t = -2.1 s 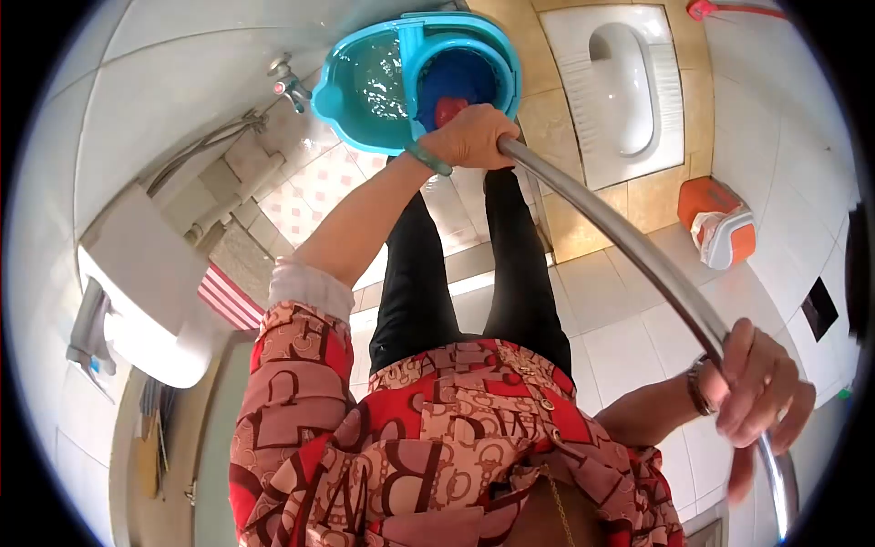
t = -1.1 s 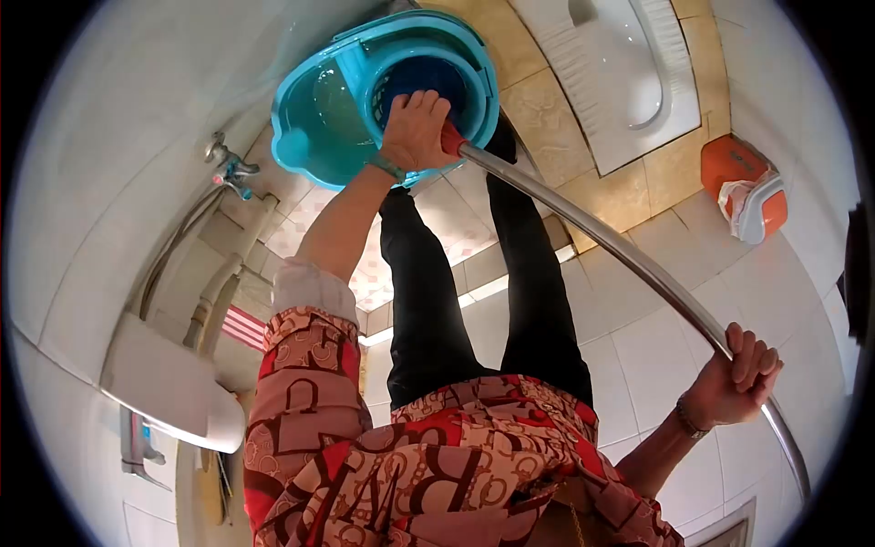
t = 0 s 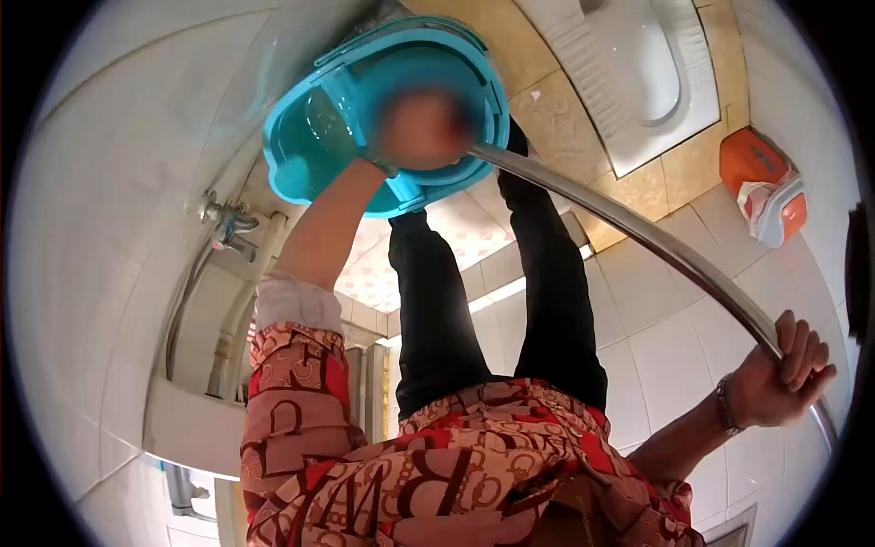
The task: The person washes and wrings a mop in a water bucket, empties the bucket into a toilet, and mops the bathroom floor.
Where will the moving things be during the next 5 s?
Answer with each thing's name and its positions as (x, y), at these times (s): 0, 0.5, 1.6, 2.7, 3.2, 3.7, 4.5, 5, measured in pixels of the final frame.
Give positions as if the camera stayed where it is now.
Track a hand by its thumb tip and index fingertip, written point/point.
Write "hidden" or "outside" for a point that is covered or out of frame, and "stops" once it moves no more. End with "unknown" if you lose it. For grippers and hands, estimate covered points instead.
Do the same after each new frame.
blue mop with metal handle: (654, 237) (633, 357) (601, 300) (650, 202) (672, 278) outside outside outside
left hand: (459, 152)/(449, 111) (469, 167)/(445, 158) (455, 181)/(447, 141) (468, 152)/(460, 110) (518, 247)/(531, 201) (639, 413)/(601, 420) (608, 505)/(577, 492) (639, 332)/(615, 336)
right hand: (826, 361)/(807, 381) outside/(740, 534) (644, 314)/(621, 313) (689, 189)/(669, 197) (701, 267)/(683, 249) unknown

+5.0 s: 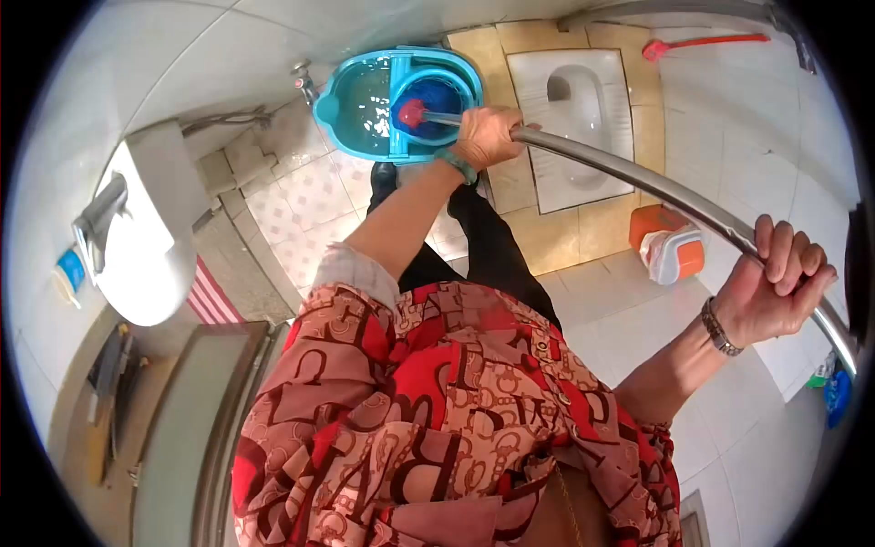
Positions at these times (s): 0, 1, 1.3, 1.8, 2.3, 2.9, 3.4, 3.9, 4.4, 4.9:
blue mop with metal handle: (536, 138) (630, 152) (672, 182) (649, 134) (640, 118) (578, 161) (333, 194) (215, 320) (216, 329) (180, 326)
left hand: (522, 131)/(510, 128) (550, 162)/(540, 150) (551, 173)/(534, 172) (543, 170)/(530, 163) (540, 172)/(537, 160) (529, 160)/(518, 152) (360, 183)/(346, 186) (249, 284)/(250, 281) (240, 290)/(241, 296) (197, 298)/(197, 297)
right hand: (832, 270)/(802, 285) (749, 311)/(735, 309) (779, 401)/(779, 377) (770, 318)/(755, 326) (750, 291)/(744, 298) (809, 318)/(794, 327) unknown

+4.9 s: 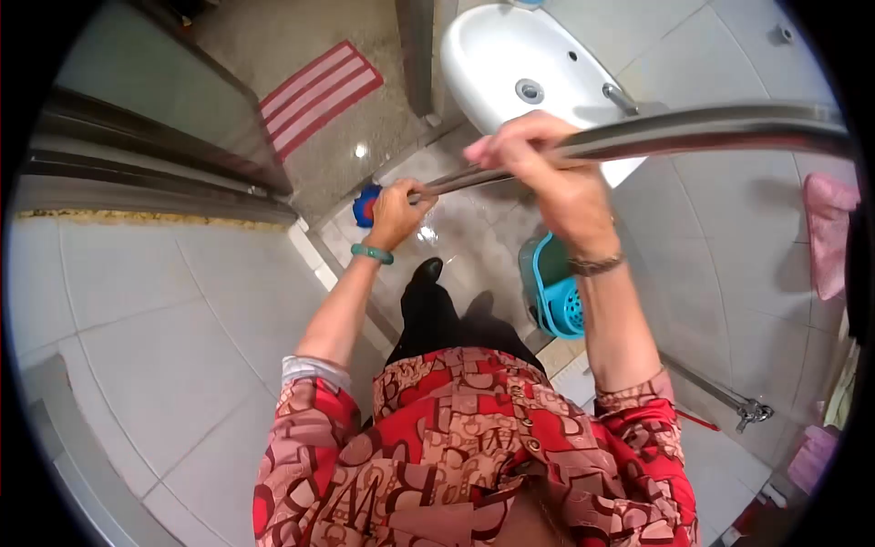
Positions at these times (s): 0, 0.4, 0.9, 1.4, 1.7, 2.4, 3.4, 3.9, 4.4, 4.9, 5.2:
blue mop with metal handle: (431, 189) (385, 109) (406, 116) (411, 125) stops
turquoise mop bucket with wringer: (554, 284) (554, 284) (554, 284) (554, 284) (569, 282) (611, 305) (587, 318) (619, 389) (640, 447) (636, 456) (630, 453)
left hand: (433, 196)/(425, 192) (401, 126)/(393, 118) (418, 94)/(405, 85) (447, 272)/(439, 261) (502, 290)/(499, 286) (605, 329)/(601, 319) (612, 328)/(603, 328) (660, 390)/(642, 397) (653, 454)/(645, 450) (631, 468)/(629, 461) (626, 464)/(624, 458)
right hand: (504, 148)/(498, 152) (438, 155)/(443, 142) (533, 342)/(527, 341) (563, 342)/(544, 336) (559, 330)/(549, 320) (561, 332)/(562, 327) (566, 356)/(553, 350) (586, 424)/(578, 420) (595, 470)/(590, 464) (594, 486)/(587, 479) (591, 481)/(585, 475)

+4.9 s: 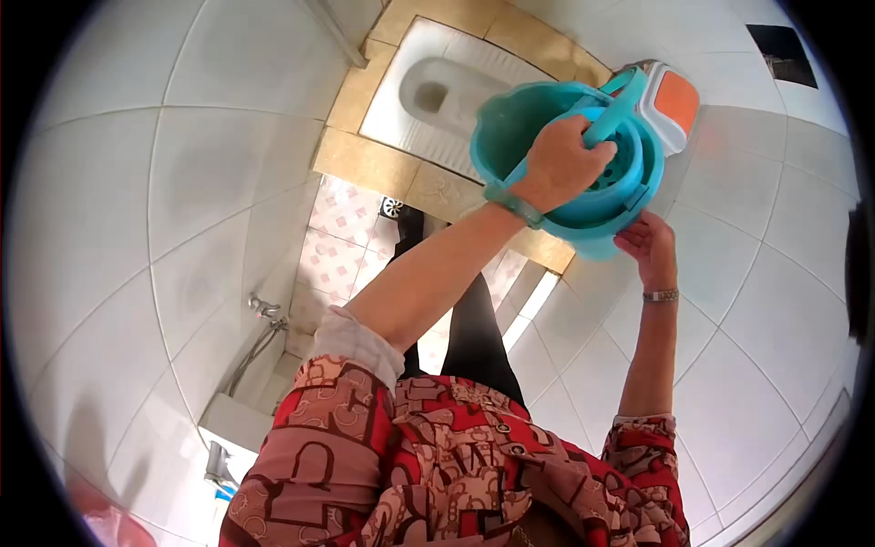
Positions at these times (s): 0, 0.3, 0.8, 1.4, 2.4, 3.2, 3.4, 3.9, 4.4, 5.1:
turquoise mop bucket with wringer: (567, 161) (561, 150) (536, 128) (486, 97) (471, 95) (395, 285) (398, 336) (413, 482) outside (340, 494)
left hand: (609, 146)/(586, 148) (597, 135)/(579, 135) (552, 88)/(536, 95) (428, 36)/(428, 62) (395, 104)/(397, 117) (462, 376)/(453, 375) (455, 422)/(452, 418) outside outside (341, 539)/(347, 534)
right hand: (646, 209)/(630, 214) (636, 191)/(621, 199) (593, 133)/(585, 145) (472, 67)/(475, 78) (418, 95)/(427, 105) (510, 228)/(512, 226) (485, 264)/(489, 258) (433, 450)/(439, 438) (395, 407)/(401, 396) (410, 423)/(420, 414)

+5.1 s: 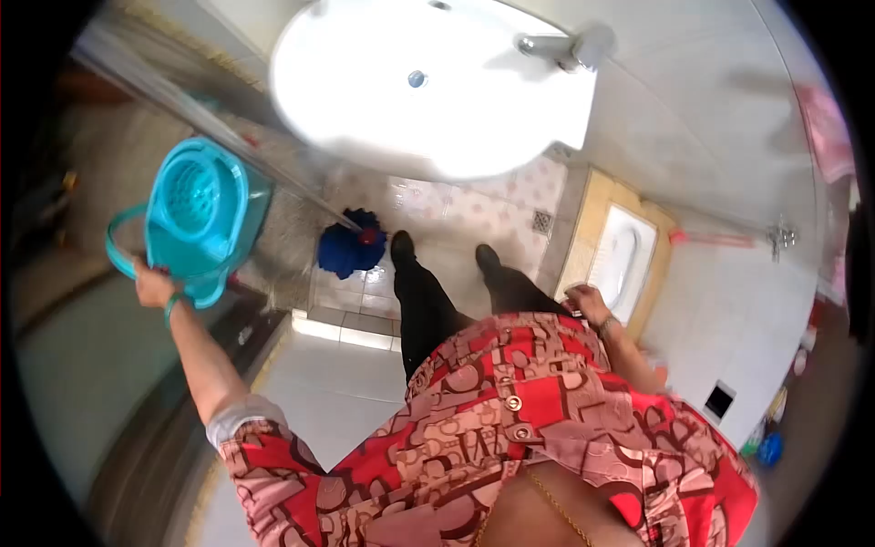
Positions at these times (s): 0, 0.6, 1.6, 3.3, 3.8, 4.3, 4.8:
blue mop with metal handle: (267, 167) (267, 167) (475, 262) hidden (713, 340) (678, 352) (694, 308)
turquoise mop bucket with wringer: (205, 222) (214, 225) (432, 342) stops
left hand: (137, 257)/(152, 265) (158, 259)/(158, 264) (453, 163)/(433, 214) unknown
right hand: (569, 291)/(566, 295) (549, 319)/(545, 321) (545, 323)/(541, 327) unknown

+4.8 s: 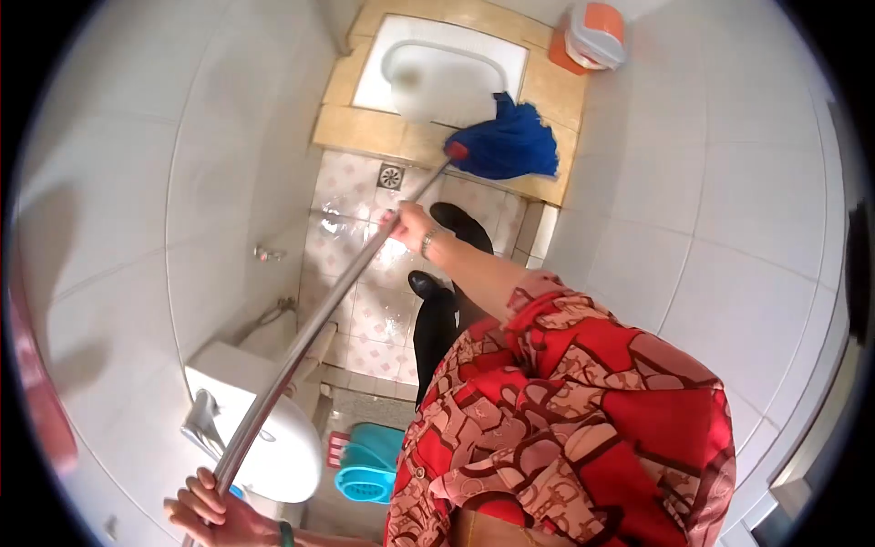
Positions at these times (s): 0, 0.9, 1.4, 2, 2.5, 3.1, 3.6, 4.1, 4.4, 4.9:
blue mop with metal handle: (372, 249) (362, 193) (398, 349) (290, 405) (144, 274) (232, 372) (193, 416) (321, 545) outside (322, 450)
left hand: (171, 509)/(191, 518) outside (227, 540)/(243, 540) outside unknown
right hand: (394, 208)/(394, 207) (384, 146)/(387, 149) (455, 244)/(458, 248) (327, 319)/(336, 329) outside unknown

